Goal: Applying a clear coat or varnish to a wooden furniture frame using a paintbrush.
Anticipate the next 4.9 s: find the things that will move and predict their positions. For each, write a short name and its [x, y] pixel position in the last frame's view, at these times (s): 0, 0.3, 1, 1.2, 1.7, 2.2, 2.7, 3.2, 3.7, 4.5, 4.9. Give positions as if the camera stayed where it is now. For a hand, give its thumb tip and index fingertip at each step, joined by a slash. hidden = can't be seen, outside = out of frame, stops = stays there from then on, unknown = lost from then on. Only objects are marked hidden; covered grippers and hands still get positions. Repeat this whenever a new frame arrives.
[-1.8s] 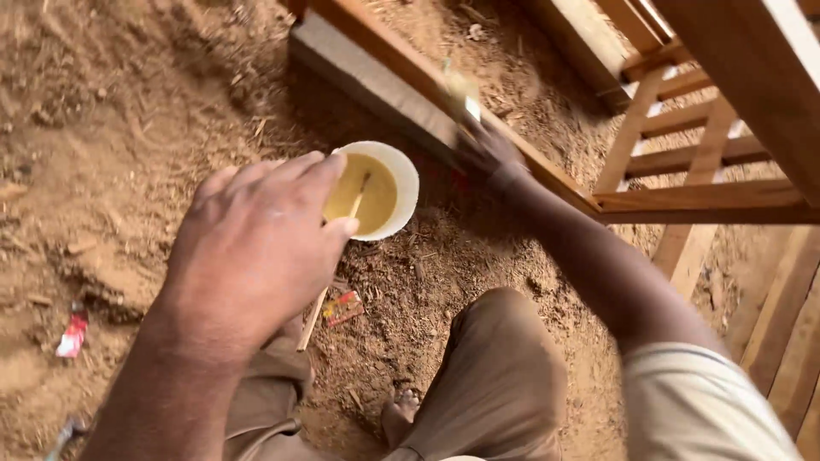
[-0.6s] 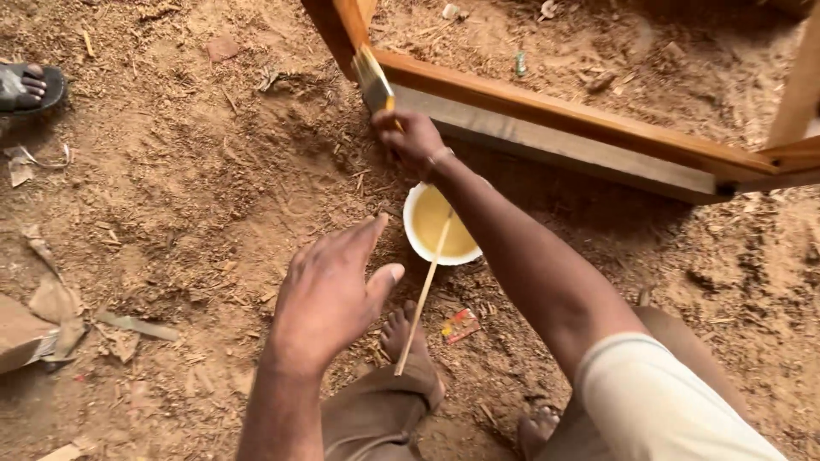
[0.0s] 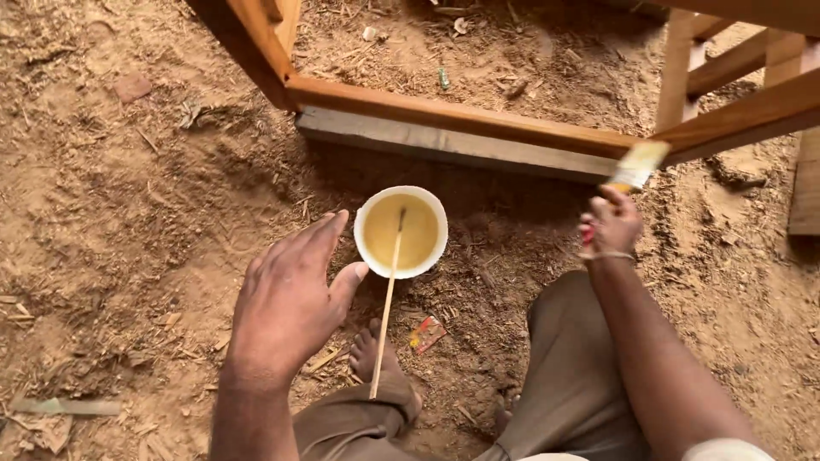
paintbrush with yellow and red handle: [620, 190] [368, 154] [612, 188] [486, 170] [663, 215] [543, 189] [591, 188] [645, 201] [619, 189] [377, 145] [633, 192]
left hand: [361, 266]/[335, 206] [380, 270]/[356, 207] [389, 262]/[366, 203] [383, 270]/[358, 212] [375, 270]/[350, 213] [377, 265]/[347, 209] [377, 265]/[349, 214] [376, 263]/[346, 210] [379, 275]/[354, 216] [363, 305]/[335, 248] [377, 291]/[352, 231]
right hand: [594, 201]/[604, 187] [370, 182]/[366, 173] [581, 211]/[582, 203] [487, 204]/[481, 196] [644, 241]/[640, 226] [547, 217]/[553, 190] [570, 210]/[588, 187] [629, 218]/[644, 204] [605, 204]/[620, 186] [369, 155]/[372, 151] [623, 201]/[625, 192]

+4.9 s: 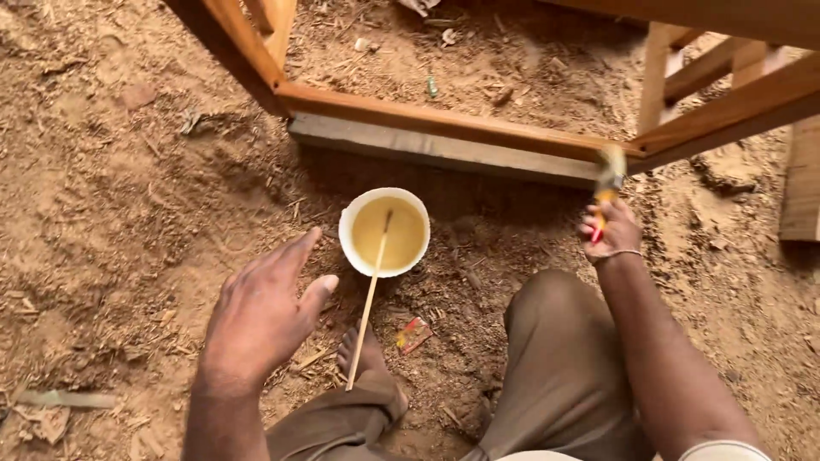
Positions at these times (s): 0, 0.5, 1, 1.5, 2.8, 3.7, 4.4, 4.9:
paintbrush with yellow and red handle: [606, 192] [397, 159] [534, 180] [526, 170] [585, 225] [327, 21] [346, 74] [507, 226]
left hand: [331, 282]/[310, 225] [348, 290]/[328, 237] [356, 288]/[336, 229] [328, 278]/[303, 230] [346, 256]/[339, 252] [340, 257]/[335, 251] [348, 259]/[338, 250] [345, 259]/[341, 254]
right hand: [597, 202]/[599, 192] [387, 174]/[400, 153] [521, 201]/[531, 177] [509, 174]/[526, 164] [589, 253]/[589, 242] [331, 13]/[317, 18] [375, 72]/[362, 70] [484, 231]/[477, 223]

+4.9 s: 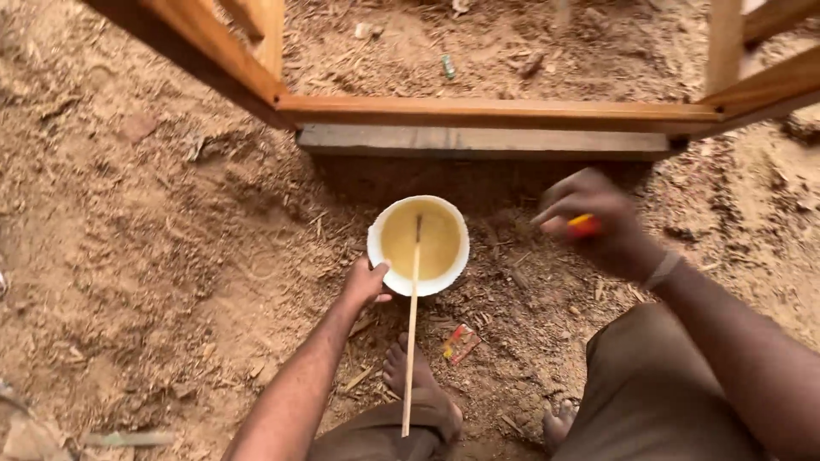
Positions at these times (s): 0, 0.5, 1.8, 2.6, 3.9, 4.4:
paintbrush with yellow and red handle: [577, 225] [470, 314] hidden hidden hidden hidden
small white plastic varnish bucket: [418, 246] [422, 235] hidden hidden hidden outside
thin wooden stirring stick: [411, 325] [419, 328] hidden hidden hidden outside
right hand: [547, 233]/[540, 226] [437, 358]/[411, 353] unknown

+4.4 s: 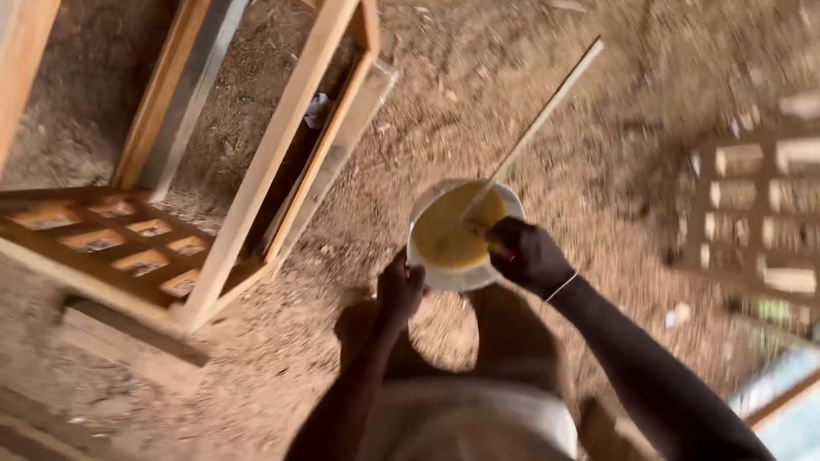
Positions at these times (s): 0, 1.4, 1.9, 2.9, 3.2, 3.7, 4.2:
paintbrush with yellow and red handle: [487, 239] [383, 179] [397, 156] [420, 153] [413, 151] [309, 198] [284, 210]
small white plastic varnish bucket: [465, 236] [372, 173] stops
thin wooden stirring stick: [523, 141] [380, 149] [360, 194] stops
left hand: [416, 262]/[414, 239] [341, 200]/[336, 187] [280, 207]/[237, 221] [295, 119]/[300, 113] [248, 251]/[214, 257] [250, 259]/[206, 290] [264, 246]/[220, 250]
right hand: [491, 250]/[486, 235] [388, 179]/[384, 174] [403, 143]/[401, 145] [433, 143]/[424, 147] [421, 144]/[409, 149] [315, 191]/[307, 201] [297, 203]/[292, 214]

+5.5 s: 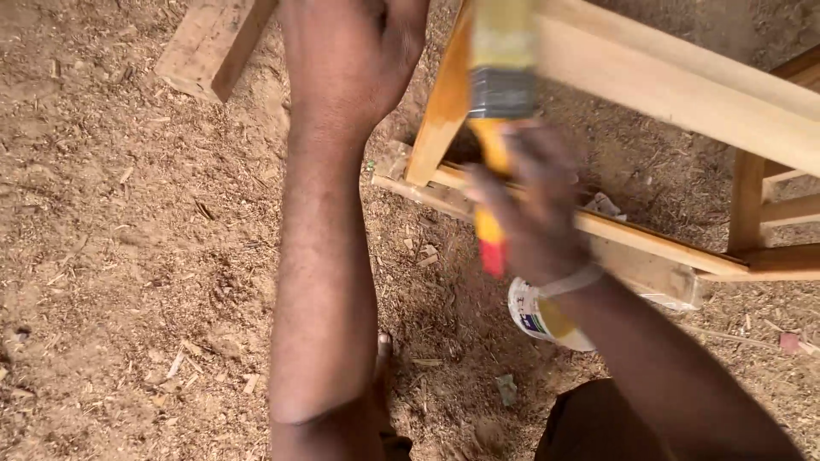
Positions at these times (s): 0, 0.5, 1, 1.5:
paintbrush with yellow and red handle: [497, 128] [476, 144] [533, 143] [419, 222]
left hand: outside/[390, 16] [379, 153]/[345, 146] [473, 158]/[429, 160] [370, 230]/[348, 227]
right hand: [476, 174]/[480, 152] [476, 184]/[465, 164] [501, 200]/[502, 188] [433, 233]/[424, 215]

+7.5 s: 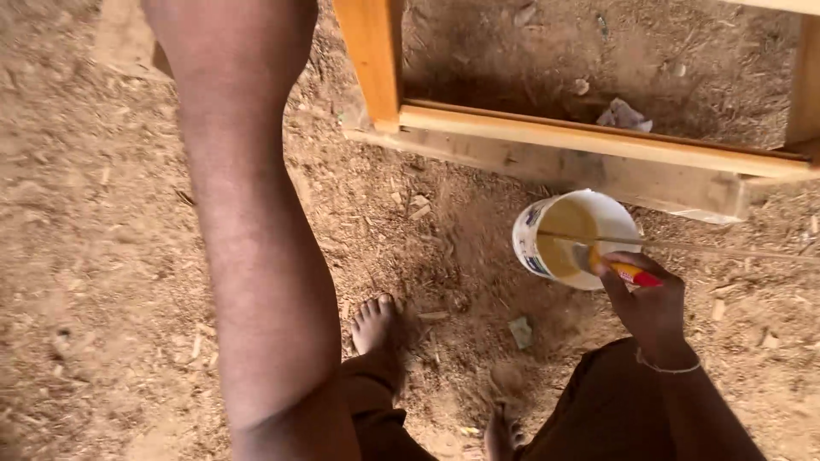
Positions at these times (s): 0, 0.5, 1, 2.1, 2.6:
right hand: [601, 269]/[609, 258] [601, 275]/[609, 263] [608, 280]/[613, 265] [595, 279]/[602, 266] [579, 260]/[581, 251]

